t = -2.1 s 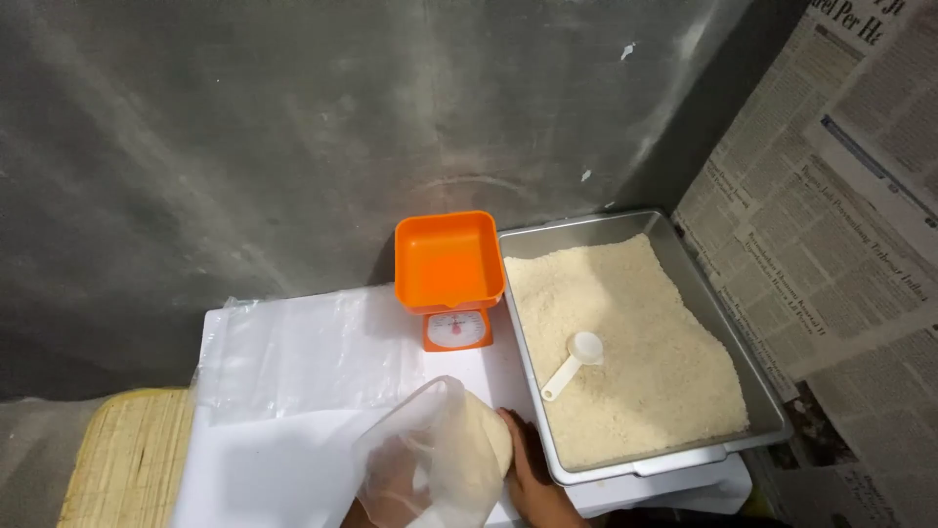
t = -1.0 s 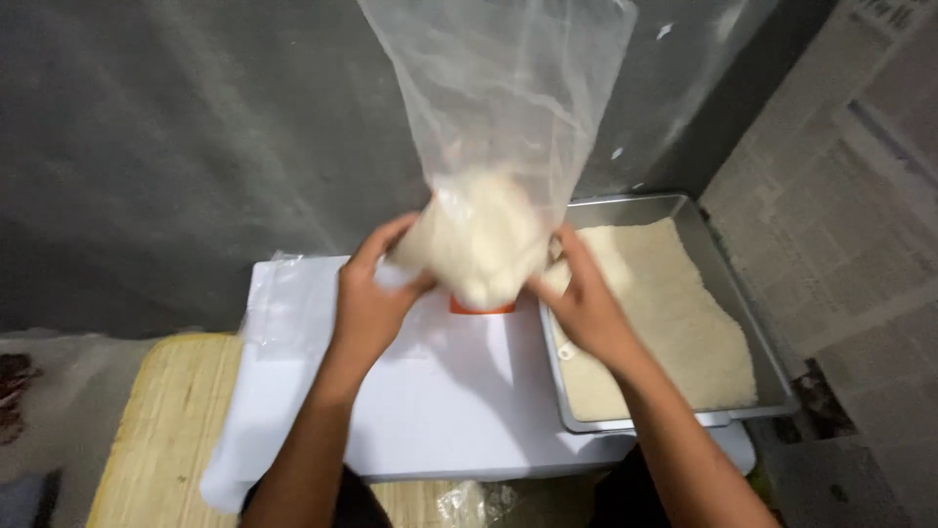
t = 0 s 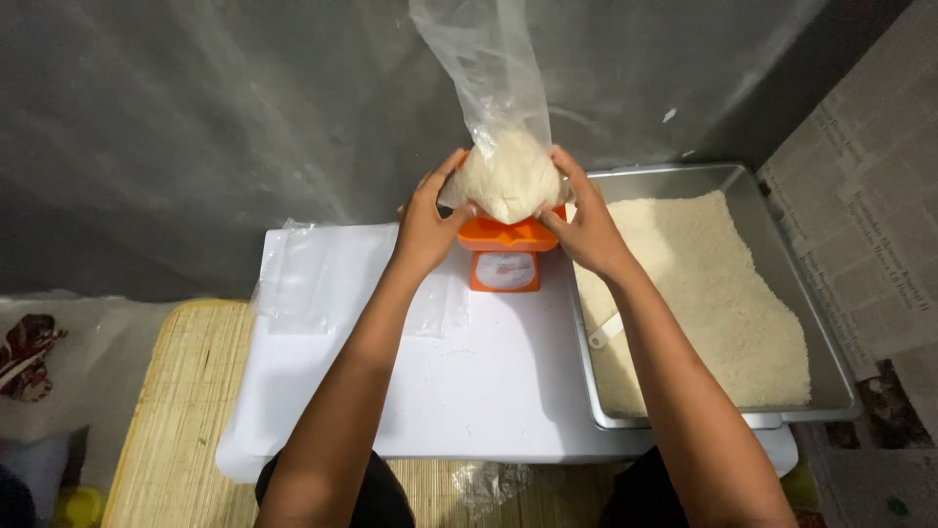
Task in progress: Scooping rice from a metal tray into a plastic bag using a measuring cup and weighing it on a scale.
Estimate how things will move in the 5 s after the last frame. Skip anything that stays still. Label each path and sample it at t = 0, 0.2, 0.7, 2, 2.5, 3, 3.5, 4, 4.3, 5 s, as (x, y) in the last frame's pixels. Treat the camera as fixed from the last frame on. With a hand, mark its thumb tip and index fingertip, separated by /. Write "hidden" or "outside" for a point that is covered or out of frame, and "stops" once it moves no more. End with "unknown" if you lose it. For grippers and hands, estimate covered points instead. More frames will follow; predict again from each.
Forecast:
left hand: (473, 205)/(461, 153) (467, 203)/(451, 152) (426, 187)/(437, 178) (405, 178)/(427, 178) (397, 183)/(418, 182) (396, 185)/(416, 185) (400, 187)/(418, 187) (400, 187)/(418, 188) (401, 188)/(419, 188) (486, 213)/(458, 174)
right hand: (534, 208)/(554, 148) (540, 210)/(568, 150) (582, 196)/(573, 183) (599, 189)/(586, 183) (600, 189)/(588, 184) (605, 189)/(591, 184) (604, 190)/(590, 185) (603, 191)/(589, 184) (606, 189)/(591, 183) (522, 223)/(554, 158)

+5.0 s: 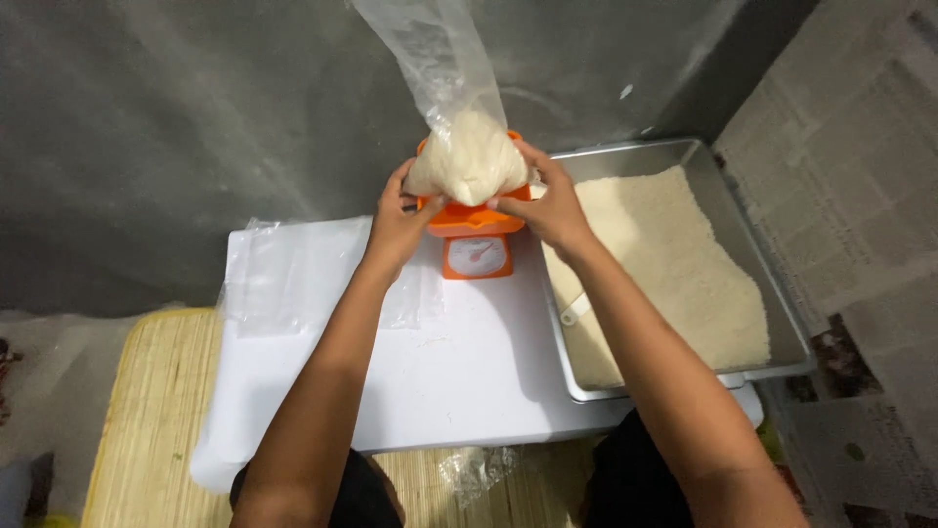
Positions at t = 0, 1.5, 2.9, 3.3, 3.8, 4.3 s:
clear plastic bag of rice: (465, 133) (462, 307) (469, 303) (463, 295) (457, 284) (457, 284)
left hand: (449, 200)/(418, 163) (443, 362)/(425, 326) (417, 308)/(446, 253) (400, 297)/(433, 231) (409, 294)/(432, 242) (410, 272)/(421, 228)
right hand: (486, 209)/(514, 140) (511, 361)/(496, 293) (536, 311)/(541, 306) (556, 285)/(568, 295) (602, 296)/(575, 283) (589, 283)/(581, 286)

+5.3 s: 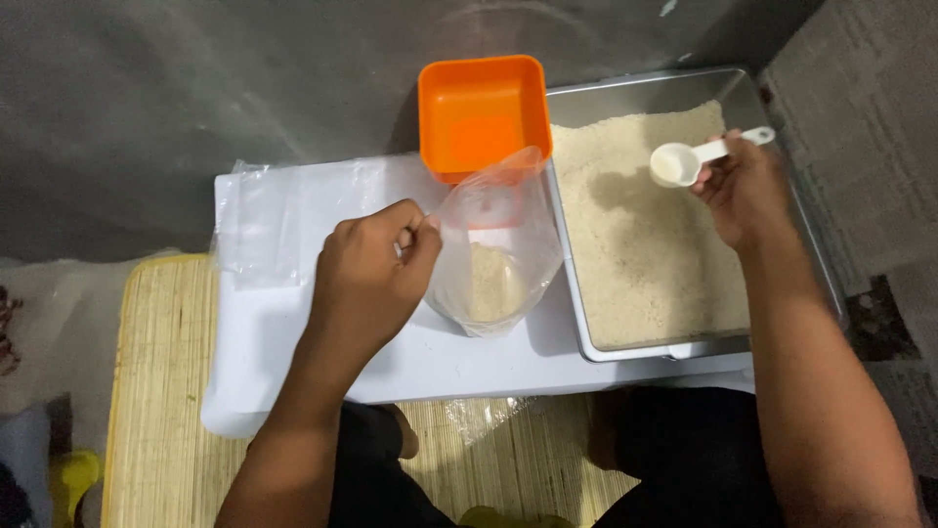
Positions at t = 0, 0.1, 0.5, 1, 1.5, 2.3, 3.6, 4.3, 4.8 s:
clear plastic bag of rice: (491, 257) (491, 261) (484, 266) (485, 269) (480, 265) (480, 265) (487, 277) (488, 266) (488, 266)
white measuring scoop: (701, 154) (697, 144) (594, 186) (514, 258) (716, 157) (646, 218) (518, 239) (687, 183) (668, 202)
left hand: (429, 233)/(416, 259) (430, 237)/(417, 261) (430, 235)/(412, 266) (408, 226)/(395, 269) (642, 373)/(638, 352) (593, 306)/(575, 248) (460, 250)/(446, 193) (624, 327)/(611, 257) (615, 302)/(584, 239)
right hand: (734, 138)/(712, 141) (734, 126)/(705, 129) (633, 175)/(621, 163) (538, 254)/(530, 260) (726, 144)/(722, 147) (649, 203)/(646, 205) (545, 260)/(532, 237) (698, 175)/(691, 174) (679, 192)/(677, 194)

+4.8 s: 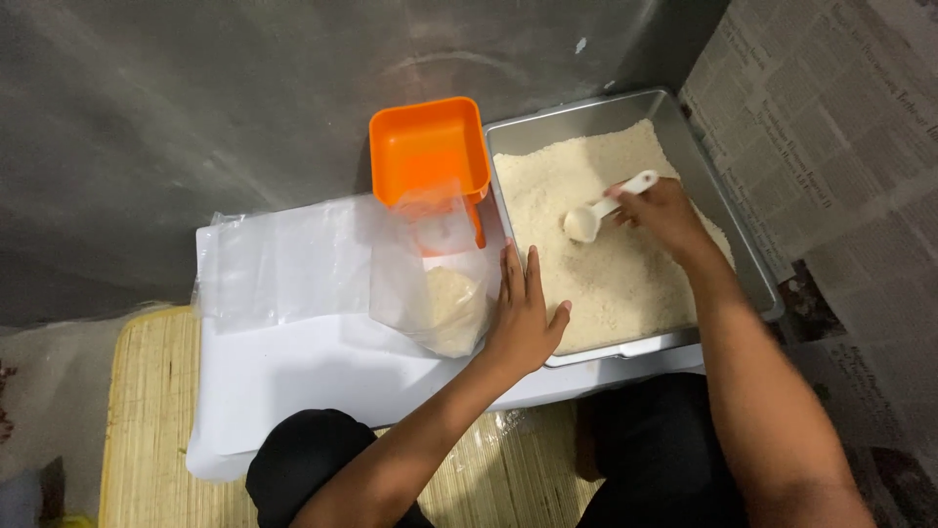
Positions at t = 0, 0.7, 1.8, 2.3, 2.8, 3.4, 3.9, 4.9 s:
white measuring scoop: (602, 208) (609, 142) (461, 235) (596, 167) (586, 221) (605, 197) (567, 158) (432, 245)
left hand: (565, 304)/(532, 249) (548, 347)/(561, 301) (410, 272)/(391, 222) (582, 394)/(595, 323) (559, 312)/(529, 257) (562, 311)/(529, 257) (502, 317)/(491, 265) (400, 280)/(382, 231)
right hand: (615, 199)/(615, 201) (647, 134)/(626, 129) (480, 263)/(466, 239) (611, 164)/(606, 156) (594, 216)/(592, 214) (632, 183)/(617, 190) (619, 156)/(588, 144) (460, 264)/(439, 257)

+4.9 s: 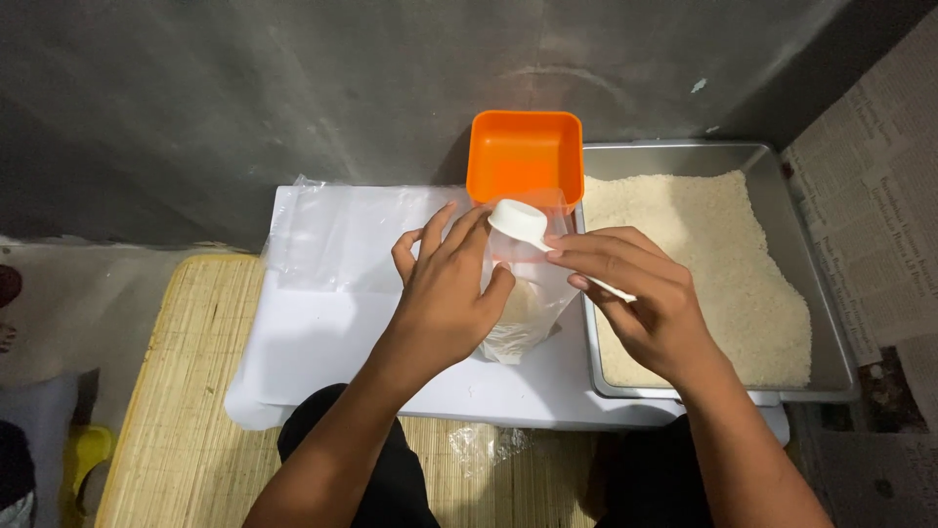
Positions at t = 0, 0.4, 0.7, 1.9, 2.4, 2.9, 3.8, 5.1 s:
white measuring scoop: (551, 245) (697, 193) (689, 241) (698, 206) (589, 226) (562, 243) (702, 243) (693, 201)
left hand: (502, 272)/(490, 222) (666, 411)/(708, 370) (637, 346)/(622, 278) (665, 394)/(690, 363) (506, 286)/(491, 217) (502, 288)/(496, 215) (637, 362)/(637, 296) (627, 388)/(660, 317)
right hand: (573, 269)/(556, 257) (728, 196)/(723, 186) (709, 225)/(700, 227) (753, 205)/(731, 198) (641, 225)/(623, 214) (586, 269)/(578, 251) (722, 227)/(710, 232) (748, 206)/(725, 195)

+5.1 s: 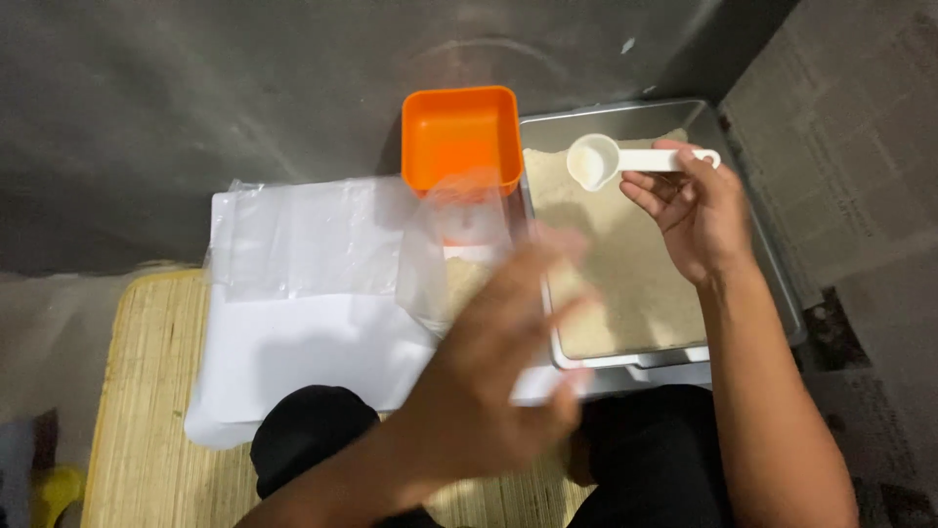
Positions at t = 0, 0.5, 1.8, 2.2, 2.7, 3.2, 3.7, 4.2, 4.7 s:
clear plastic bag of rice: (451, 264) (467, 287) (458, 276) (458, 276) (458, 276) (458, 276) (458, 276) (465, 283) (458, 274)
white measuring scoop: (630, 160) (525, 194) (621, 165) (637, 214) (619, 229) (666, 159) (564, 187) (506, 245) (635, 169)
left hand: (568, 368)/(590, 292) (448, 273)/(425, 209) (555, 360)/(553, 290) (583, 332)/(564, 267) (575, 319)/(549, 258) (592, 375)/(615, 317) (445, 269)/(427, 229) (450, 270)/(439, 207) (614, 406)/(635, 335)
right hand: (683, 159)/(661, 150) (589, 182)/(558, 167) (650, 168)/(635, 155) (651, 194)/(641, 202) (649, 206)/(633, 210) (716, 155)/(693, 148) (631, 179)/(607, 164) (541, 275)/(529, 262) (668, 165)/(654, 157)

